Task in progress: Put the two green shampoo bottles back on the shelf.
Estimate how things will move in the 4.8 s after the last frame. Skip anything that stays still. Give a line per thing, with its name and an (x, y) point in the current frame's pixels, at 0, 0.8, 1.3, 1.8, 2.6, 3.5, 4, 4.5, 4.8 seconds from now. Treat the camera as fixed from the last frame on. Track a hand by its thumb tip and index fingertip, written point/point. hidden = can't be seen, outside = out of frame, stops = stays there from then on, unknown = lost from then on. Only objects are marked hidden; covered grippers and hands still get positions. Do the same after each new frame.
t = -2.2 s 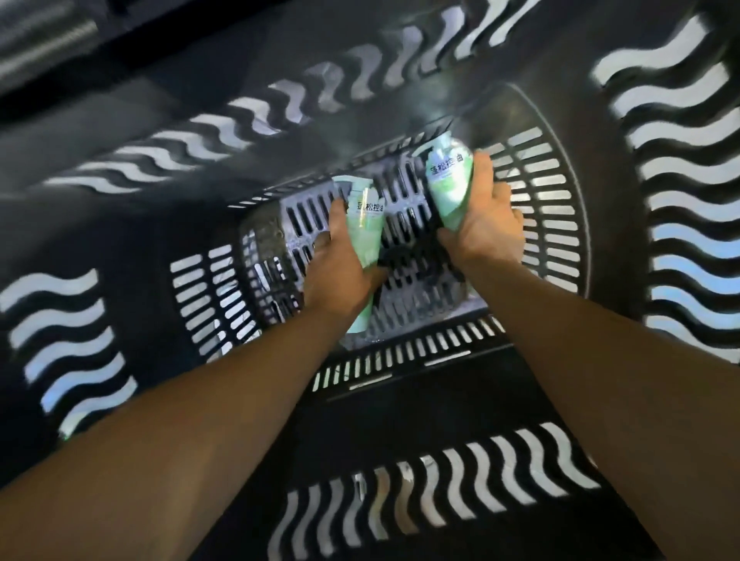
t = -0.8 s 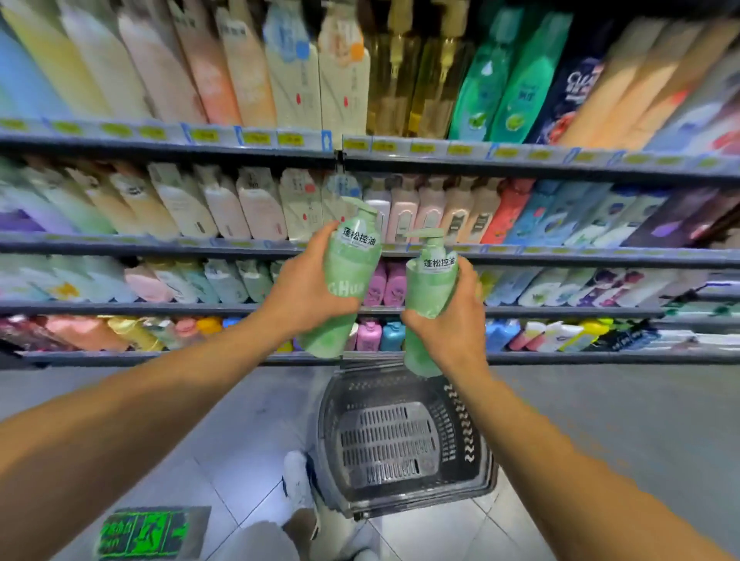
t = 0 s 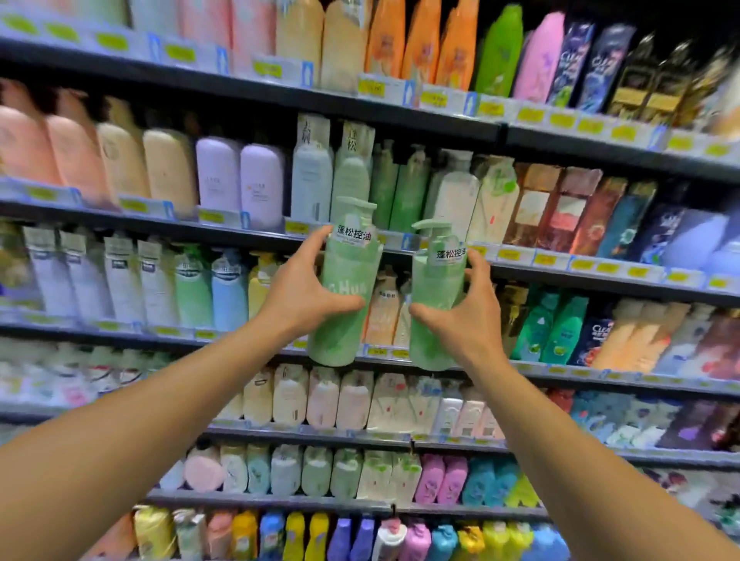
green pump shampoo bottle: (345, 287) (339, 207) (349, 200) (347, 196) (390, 162) (391, 192) stops
green pump shampoo bottle: (437, 298) (425, 168) (418, 189) stops
left hand: (363, 301)/(342, 229) (349, 228)/(334, 159) (359, 218)/(344, 155) (358, 213)/(343, 152) (407, 176)/(378, 118) (405, 197)/(379, 155) (391, 200)/(390, 155) (384, 221)/(393, 168) (384, 222)/(393, 168)
right hand: (407, 306)/(462, 249) (403, 185)/(450, 130) (398, 199)/(442, 161) (403, 199)/(441, 166) (419, 206)/(457, 174) (421, 194)/(441, 159) (416, 197)/(438, 158) (418, 220)/(427, 169) (418, 220)/(430, 170)

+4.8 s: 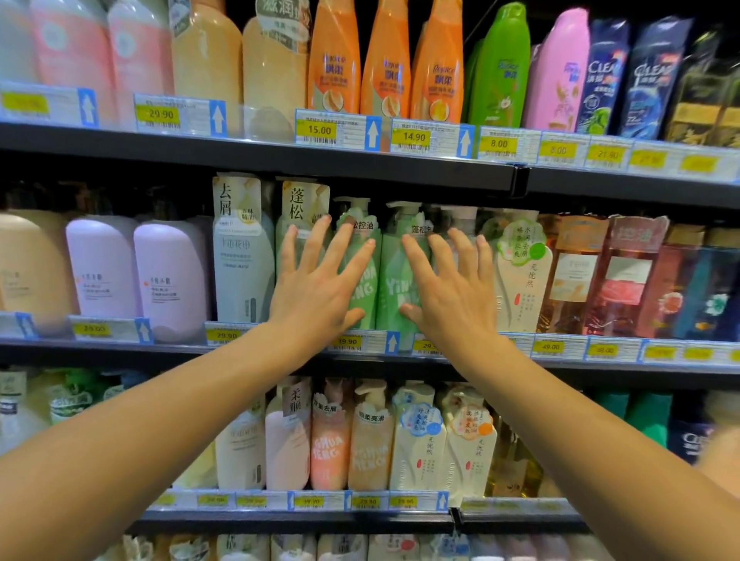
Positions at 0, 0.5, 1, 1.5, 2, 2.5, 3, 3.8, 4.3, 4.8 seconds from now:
left hand: (356, 312)/(361, 236) (354, 309)/(361, 230) (355, 305)/(360, 228) (333, 310)/(354, 239) (345, 311)/(358, 240) (269, 302)/(267, 234) (249, 309)/(249, 242) (256, 303)/(251, 241) (92, 310)/(89, 239) (101, 307)/(103, 227)
right hand: (406, 306)/(416, 235) (390, 295)/(412, 223) (387, 292)/(402, 215) (411, 320)/(402, 251) (410, 318)/(402, 251) (338, 317)/(337, 246) (314, 307)/(293, 246) (308, 314)/(293, 249) (194, 321)/(179, 249) (171, 306)/(156, 233)

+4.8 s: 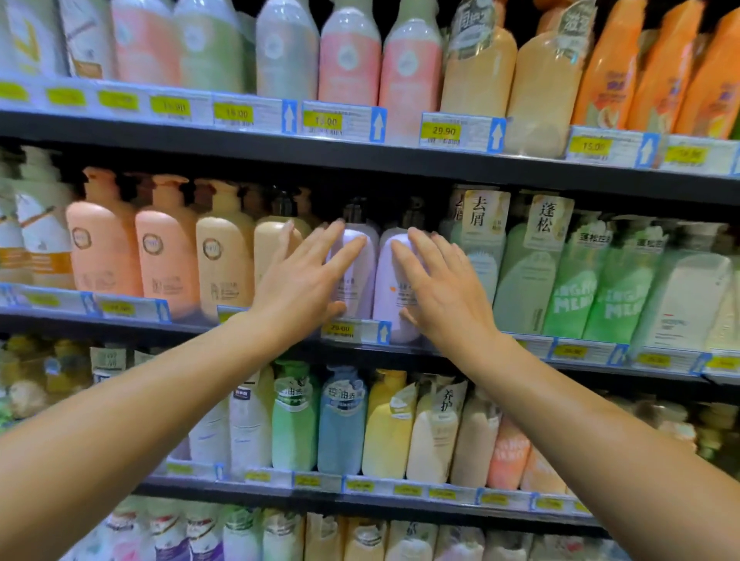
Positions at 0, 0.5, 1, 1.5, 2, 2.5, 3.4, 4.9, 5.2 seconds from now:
left hand: (338, 309)/(352, 235) (342, 305)/(355, 234) (263, 286)/(261, 225) (215, 292)/(216, 221) (216, 293)/(218, 223) (196, 270)/(189, 204) (112, 272)/(111, 209) outside (5, 266)/outside
right hand: (407, 311)/(402, 243) (406, 306)/(401, 239) (334, 299)/(332, 237) (274, 295)/(274, 225) (280, 295)/(279, 226) (256, 283)/(259, 217) (161, 276)/(153, 209) (38, 260)/(24, 180) (41, 260)/(26, 181)

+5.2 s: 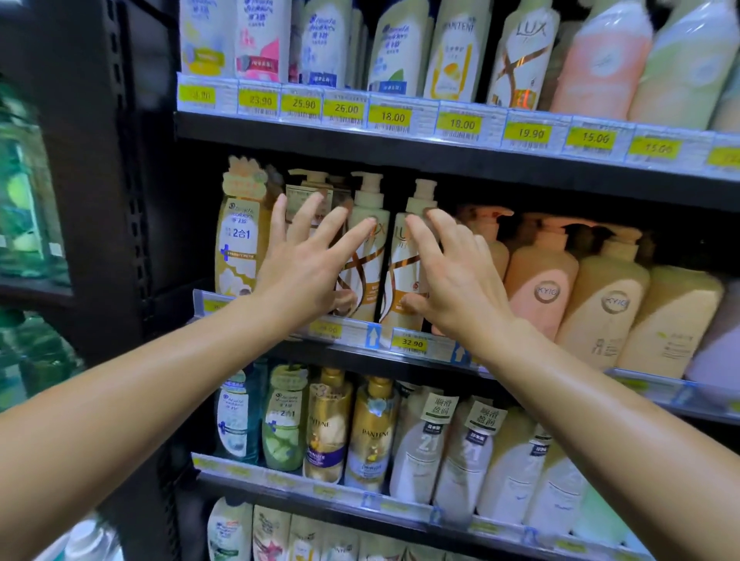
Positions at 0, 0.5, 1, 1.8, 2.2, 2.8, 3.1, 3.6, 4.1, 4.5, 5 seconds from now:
left hand: (347, 299)/(361, 218) (349, 298)/(360, 220) (249, 253)/(239, 188) (250, 275)/(248, 206) (255, 276)/(249, 207) (241, 283)/(232, 222) (220, 404)/(221, 360) (241, 439)/(224, 374) (246, 427)/(230, 372) (250, 423)/(232, 372) (244, 428)/(228, 371)
right hand: (406, 299)/(414, 218) (409, 298)/(418, 223) (340, 272)/(342, 198) (305, 279)/(299, 199) (303, 285)/(307, 201) (295, 291)/(308, 215) (259, 422)/(276, 366) (276, 441)/(284, 374) (285, 422)/(287, 380) (280, 418)/(287, 387) (273, 421)/(280, 374)

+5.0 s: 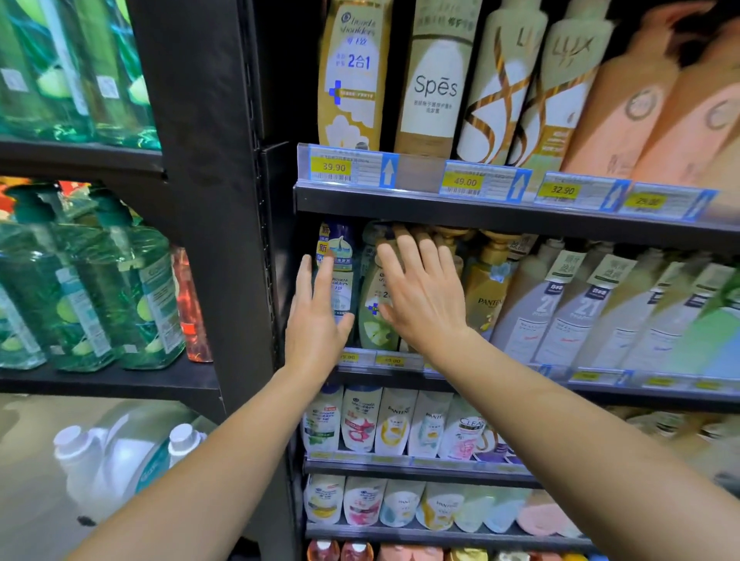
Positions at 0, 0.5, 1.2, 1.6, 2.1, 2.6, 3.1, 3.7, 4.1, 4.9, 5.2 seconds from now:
left hand: (347, 313)/(326, 253) (432, 346)/(417, 292) (431, 335)/(415, 298) (430, 331)/(412, 295) (429, 329)/(409, 295) (471, 357)/(461, 323) (536, 359)/(524, 309) (529, 344)/(509, 302) (530, 344)/(506, 300) stops
right hand: (385, 299)/(390, 248) (476, 351)/(506, 303) (470, 347)/(491, 321) (468, 343)/(491, 319) (466, 338)/(488, 317) (533, 357)/(557, 336) (587, 345)/(573, 323) (594, 342)/(569, 330) (593, 338)/(563, 331) (586, 341)/(578, 319) (595, 339)/(600, 300)

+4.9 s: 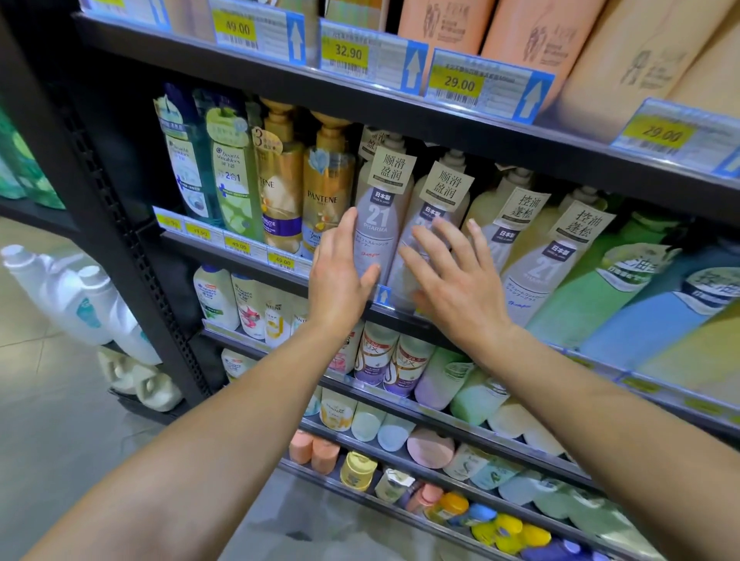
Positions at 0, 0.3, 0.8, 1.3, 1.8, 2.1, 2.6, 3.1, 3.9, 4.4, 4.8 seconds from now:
left hand: (375, 263)/(347, 207) (375, 267)/(346, 211) (370, 262)/(349, 207) (370, 259)/(348, 208) (367, 261)/(347, 209) (395, 286)/(386, 249) (469, 306)/(450, 269) (467, 300)/(451, 265) (582, 337)/(562, 295) stops
right hand: (424, 272)/(414, 243) (420, 268)/(432, 224) (401, 280)/(439, 264) (406, 281)/(441, 270) (406, 284)/(441, 272) (477, 317)/(512, 315) (505, 315)/(543, 302) (507, 311)/(543, 300) (619, 350)/(670, 343) (627, 352)/(668, 341) (646, 359)/(687, 348)

